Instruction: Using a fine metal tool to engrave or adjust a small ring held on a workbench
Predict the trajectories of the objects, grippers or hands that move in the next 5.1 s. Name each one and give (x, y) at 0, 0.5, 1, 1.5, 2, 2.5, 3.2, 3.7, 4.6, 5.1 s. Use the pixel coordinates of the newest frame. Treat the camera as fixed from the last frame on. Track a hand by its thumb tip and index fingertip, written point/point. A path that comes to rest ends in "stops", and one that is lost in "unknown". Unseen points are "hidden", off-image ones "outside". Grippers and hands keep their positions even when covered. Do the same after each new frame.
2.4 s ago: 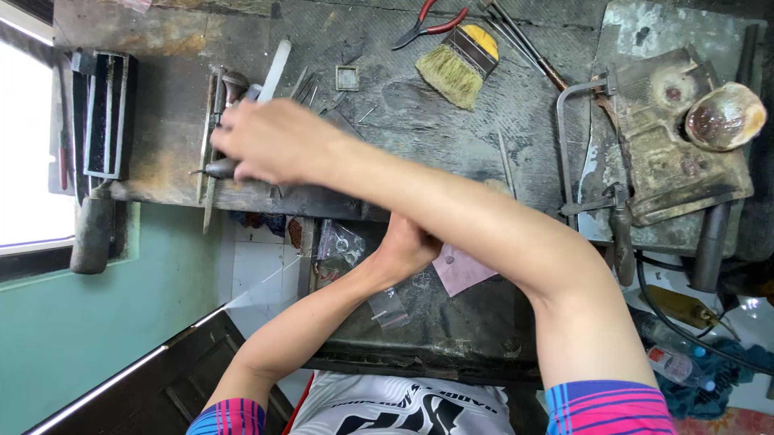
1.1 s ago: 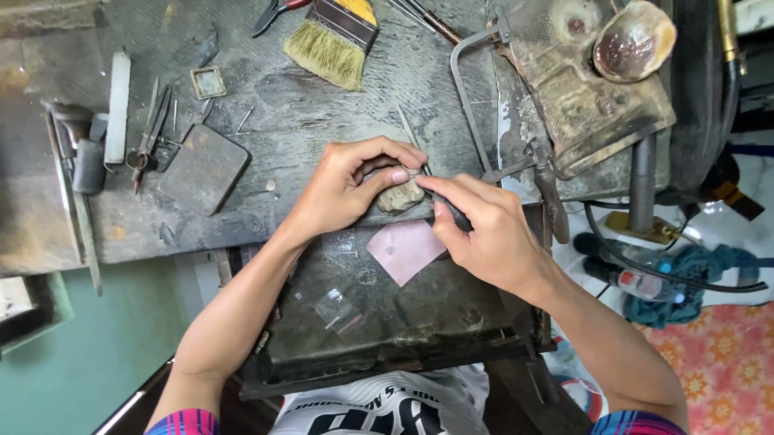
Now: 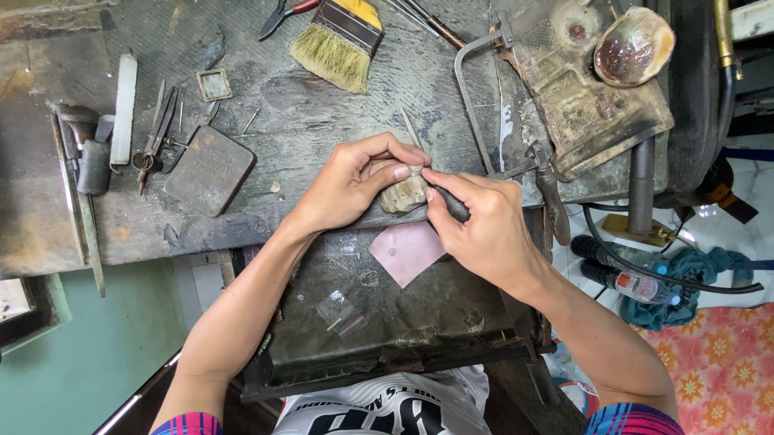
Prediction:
right hand: (433, 187)/(422, 181) (433, 186)/(419, 179) (432, 187)/(419, 176) (431, 187)/(418, 177) (430, 186)/(418, 178) (430, 181)/(424, 185) (435, 192)/(439, 192) (445, 190)/(438, 177) (443, 185)/(431, 171) (435, 183)/(430, 170)

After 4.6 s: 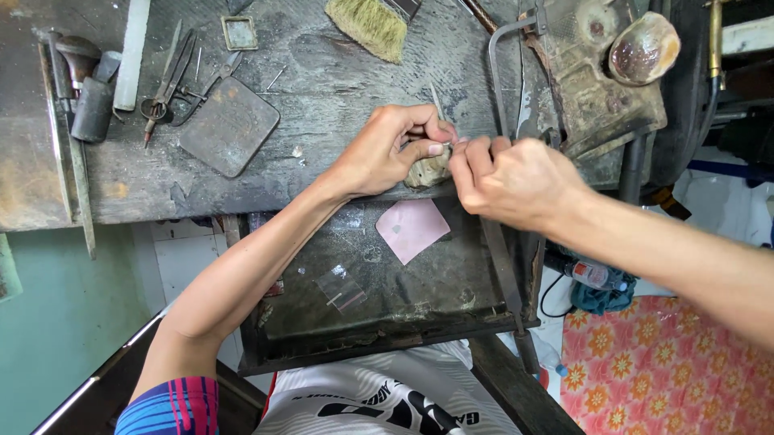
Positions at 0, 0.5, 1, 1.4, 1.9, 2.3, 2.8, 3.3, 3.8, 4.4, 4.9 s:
dark-handled engraving tool: hidden hidden hidden (505, 176) (507, 193) (494, 182) (491, 174) (492, 170) (491, 167) hidden hidden
right hand: (479, 160)/(468, 145) (470, 158)/(467, 144) (472, 157)/(476, 156) (488, 163)/(484, 161) (486, 181)/(486, 165) (475, 171)/(467, 155) (470, 156)/(460, 153) (470, 154)/(455, 150) (470, 152)/(456, 152) (465, 158)/(472, 163) (470, 161)/(480, 171)

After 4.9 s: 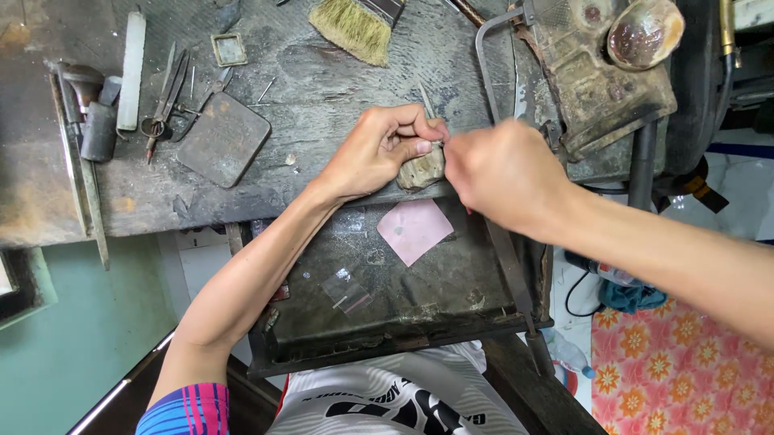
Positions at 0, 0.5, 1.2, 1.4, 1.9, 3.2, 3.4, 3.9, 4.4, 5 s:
dark-handled engraving tool: hidden hidden (502, 154) (511, 185) (503, 193) (475, 174) (475, 172) (466, 169) (469, 163) (473, 157)
right hand: (460, 159)/(472, 169) (464, 156)/(454, 151) (477, 135)/(470, 133) (490, 172)/(483, 160) (482, 176)/(476, 169) (453, 153)/(441, 155) (456, 153)/(441, 155) (456, 157)/(452, 164) (466, 160)/(465, 160) (453, 157)/(455, 164)

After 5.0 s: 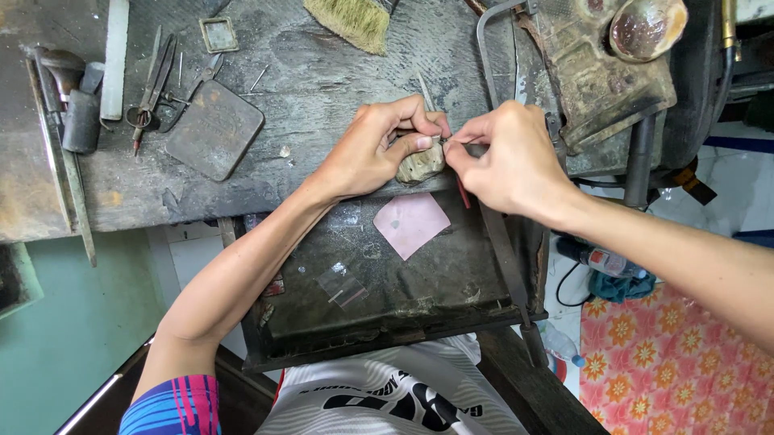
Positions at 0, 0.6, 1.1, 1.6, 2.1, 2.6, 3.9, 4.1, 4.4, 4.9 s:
small silver ring: (435, 139) (437, 140) (437, 139) (432, 115) (442, 135) stops
dark-handled engraving tool: (474, 150) (474, 150) (472, 163) (480, 159) (478, 163) (476, 165) (475, 167) (476, 166) (472, 159) hidden
left hand: (433, 140)/(435, 136) (435, 141)/(436, 137) (434, 137)/(439, 131) (431, 123)/(446, 91) (436, 132)/(448, 126) (431, 136)/(441, 127) (432, 137)/(439, 128) (432, 137)/(439, 128) (433, 140)/(436, 135) (433, 140)/(433, 138)
right hand: (453, 150)/(456, 158) (449, 148)/(451, 156) (461, 152)/(459, 150) (465, 144)/(451, 135) (458, 146)/(447, 146) (456, 147)/(443, 147) (454, 150)/(442, 147) (455, 151)/(443, 149) (460, 149)/(454, 153) (458, 151)/(467, 160)

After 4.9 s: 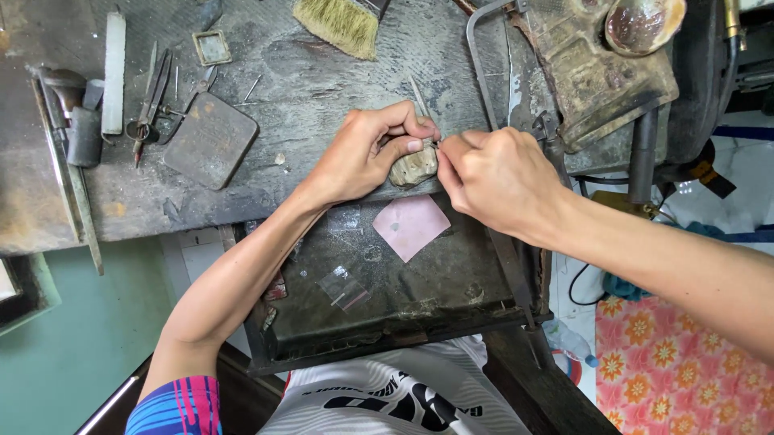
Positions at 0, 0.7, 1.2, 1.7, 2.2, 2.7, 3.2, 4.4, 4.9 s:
dark-handled engraving tool: hidden hidden hidden hidden hidden (482, 169) (469, 163) stops
left hand: (423, 144)/(423, 142) (423, 144)/(423, 142) (424, 145)/(425, 141) (424, 144)/(425, 140) (423, 143)/(426, 139) (424, 137)/(431, 131) (422, 145)/(421, 121) stops
right hand: (448, 154)/(458, 163) (452, 161)/(445, 147) (450, 158)/(446, 145) (449, 161)/(445, 144) (448, 153)/(457, 155) (463, 145)/(444, 137) (442, 139)/(434, 129) stops

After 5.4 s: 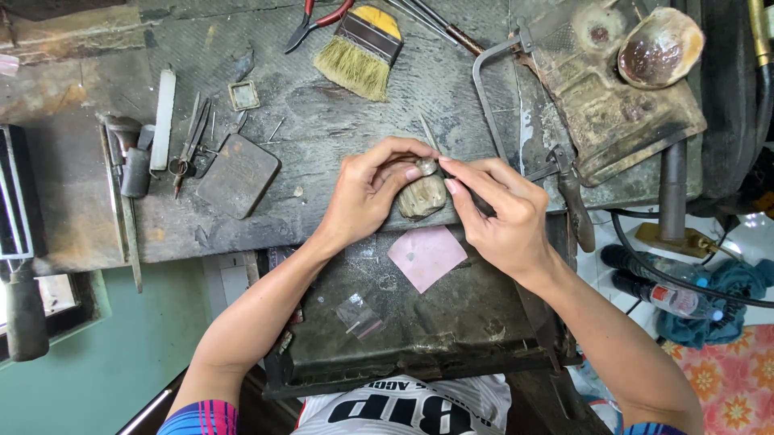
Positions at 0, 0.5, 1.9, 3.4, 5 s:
left hand: (423, 168)/(432, 151) (428, 171)/(433, 157) (424, 177)/(435, 171) (429, 181)/(428, 179) (416, 172)/(421, 150)
right hand: (454, 173)/(441, 164) (443, 189)/(437, 167) (454, 187)/(438, 184) (467, 195)/(462, 190) unknown

